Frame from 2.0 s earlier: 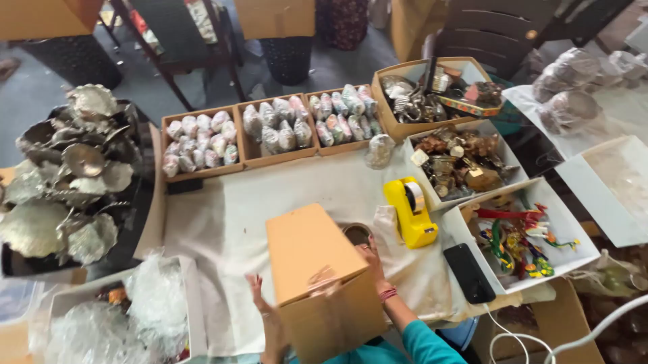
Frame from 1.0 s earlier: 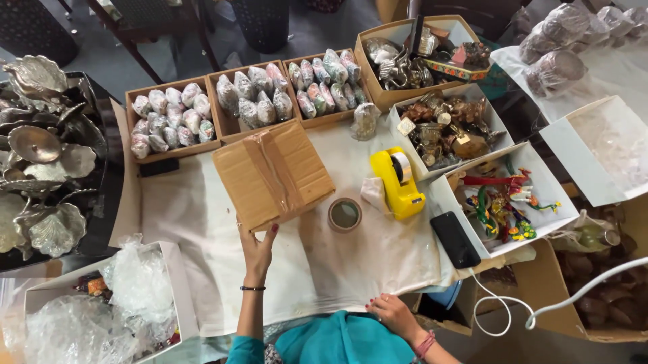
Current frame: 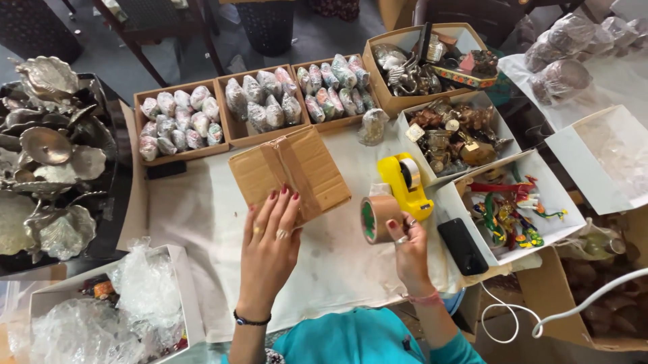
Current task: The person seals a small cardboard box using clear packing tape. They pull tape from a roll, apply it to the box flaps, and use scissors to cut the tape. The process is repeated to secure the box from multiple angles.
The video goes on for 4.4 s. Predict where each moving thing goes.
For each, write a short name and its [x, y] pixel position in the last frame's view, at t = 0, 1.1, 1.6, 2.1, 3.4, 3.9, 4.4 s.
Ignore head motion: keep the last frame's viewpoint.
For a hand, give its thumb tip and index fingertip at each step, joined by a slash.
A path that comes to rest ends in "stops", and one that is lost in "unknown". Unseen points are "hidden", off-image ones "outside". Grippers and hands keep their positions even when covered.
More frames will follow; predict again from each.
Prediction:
roll of brown packing tape: [382, 219] [321, 208] [321, 213] [325, 213] [328, 217] stops
left hand: [297, 228]/[284, 196] [329, 246]/[308, 177] [330, 248]/[309, 180] [333, 252]/[315, 182] [336, 256]/[318, 185] stops
right hand: [389, 223]/[389, 213] [343, 233]/[358, 195] [343, 221]/[349, 199] [338, 214]/[349, 204] [341, 223]/[362, 203] [342, 226]/[357, 215] [343, 223]/[354, 211]

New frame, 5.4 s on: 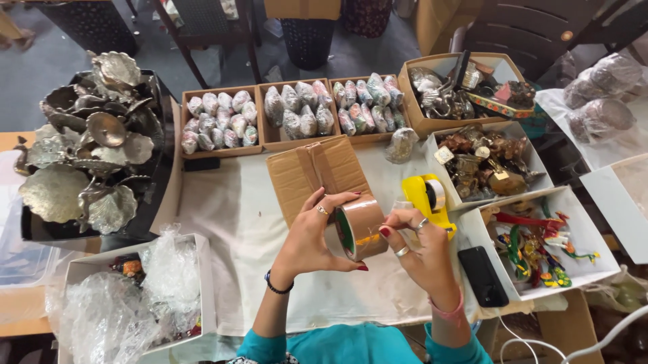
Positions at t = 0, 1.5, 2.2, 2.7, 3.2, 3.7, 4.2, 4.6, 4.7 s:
right hand: [384, 230]/[392, 219] [383, 234]/[391, 225] [385, 241]/[393, 234] [390, 229]/[391, 217] [390, 224]/[391, 223] [392, 233]/[402, 212] [382, 229]/[382, 222] [384, 231]/[385, 227] [384, 233]/[384, 229]

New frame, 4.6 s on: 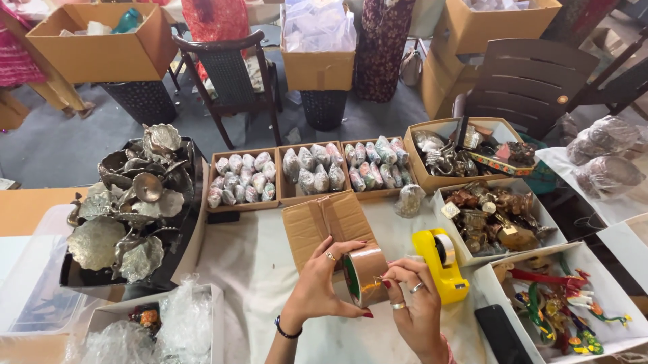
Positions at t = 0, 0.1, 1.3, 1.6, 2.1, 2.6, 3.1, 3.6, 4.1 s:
right hand: [388, 278]/[389, 274] [388, 280]/[388, 275] [380, 280]/[379, 267] [382, 280]/[383, 272] [381, 277]/[376, 259] [378, 277]/[379, 270] [383, 282]/[384, 277] [381, 283]/[383, 261] [383, 282]/[386, 277]

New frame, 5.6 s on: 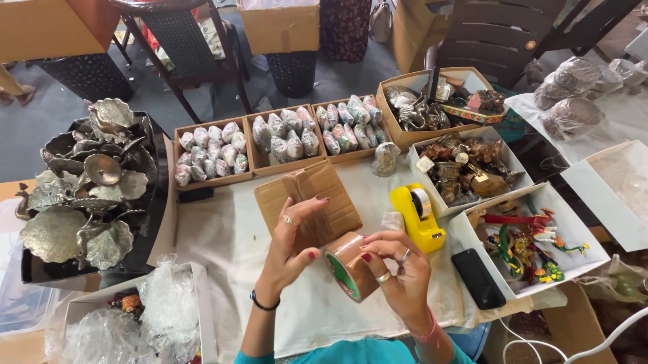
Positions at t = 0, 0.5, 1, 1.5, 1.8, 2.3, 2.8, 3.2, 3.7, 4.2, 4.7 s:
roll of brown packing tape: [351, 267] [353, 276] [351, 276] [351, 273] [349, 271] [346, 274] [344, 257] [343, 261] [338, 260] [341, 256] [335, 246]
left hand: [323, 253]/[319, 203] [357, 275]/[348, 247] [343, 261]/[337, 253] [339, 255]/[332, 251] [339, 263]/[335, 257] [331, 244]/[330, 242] [326, 224]/[328, 220] [325, 229]/[326, 226] [322, 226]/[322, 224] [324, 223]/[320, 220] [319, 204]/[315, 203]
right hand: [368, 253]/[368, 248] [356, 252]/[356, 247] [352, 252]/[351, 249] [356, 248]/[356, 235] [373, 228]/[347, 218] [373, 229]/[340, 224] [396, 208]/[386, 175] [376, 134]/[358, 139] [332, 294]/[347, 220] [334, 287]/[347, 216] [332, 267]/[340, 222]

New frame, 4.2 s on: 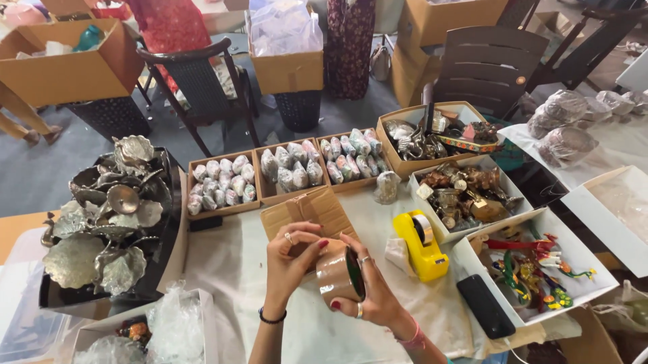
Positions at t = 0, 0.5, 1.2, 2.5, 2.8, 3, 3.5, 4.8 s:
small brown cardboard box: [309, 217] [309, 217] [309, 217] [309, 217] [309, 217] [309, 217] [307, 270] [322, 257]
roll of brown packing tape: [340, 275] [335, 266] [346, 267] [332, 280] [330, 284] [342, 278] [352, 234] [349, 226]
left hand: [324, 243]/[320, 241] [319, 226]/[315, 225] [315, 226]/[311, 225] [282, 190]/[275, 193] [274, 181]/[268, 184] [290, 170]/[281, 171] [340, 110]/[327, 110] [271, 199]/[264, 201]
right hand: [333, 305]/[345, 237] [332, 287]/[339, 244] [353, 290]/[355, 266] [337, 311]/[340, 291] [336, 314]/[343, 296] [344, 310]/[346, 289] [352, 266]/[356, 248] [370, 254]/[376, 229]

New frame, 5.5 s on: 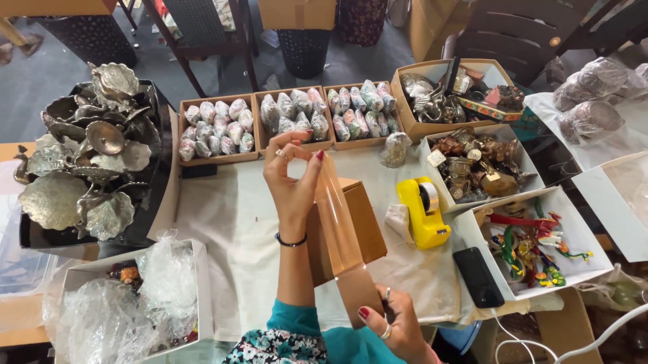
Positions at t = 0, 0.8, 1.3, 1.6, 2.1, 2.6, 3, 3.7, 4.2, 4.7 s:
roll of brown packing tape: [360, 296] [366, 296] [353, 280] [356, 279] [365, 288] [366, 324] [392, 353] [362, 349] [358, 343] [360, 342]
left hand: [319, 153]/[313, 158] [304, 150]/[299, 155] [304, 145]/[301, 151] [305, 149]/[301, 150] [281, 151]/[278, 156] [291, 183]/[289, 184] [314, 198]/[309, 200] [314, 186]/[311, 190] stops
right hand: [366, 310]/[356, 294] [369, 319]/[365, 304] [340, 291]/[346, 298] [347, 289]/[349, 290] [360, 295]/[367, 298] [363, 337]/[371, 336] outside/[411, 342] outside/[380, 354] [365, 362]/[374, 348] outside/[375, 343]

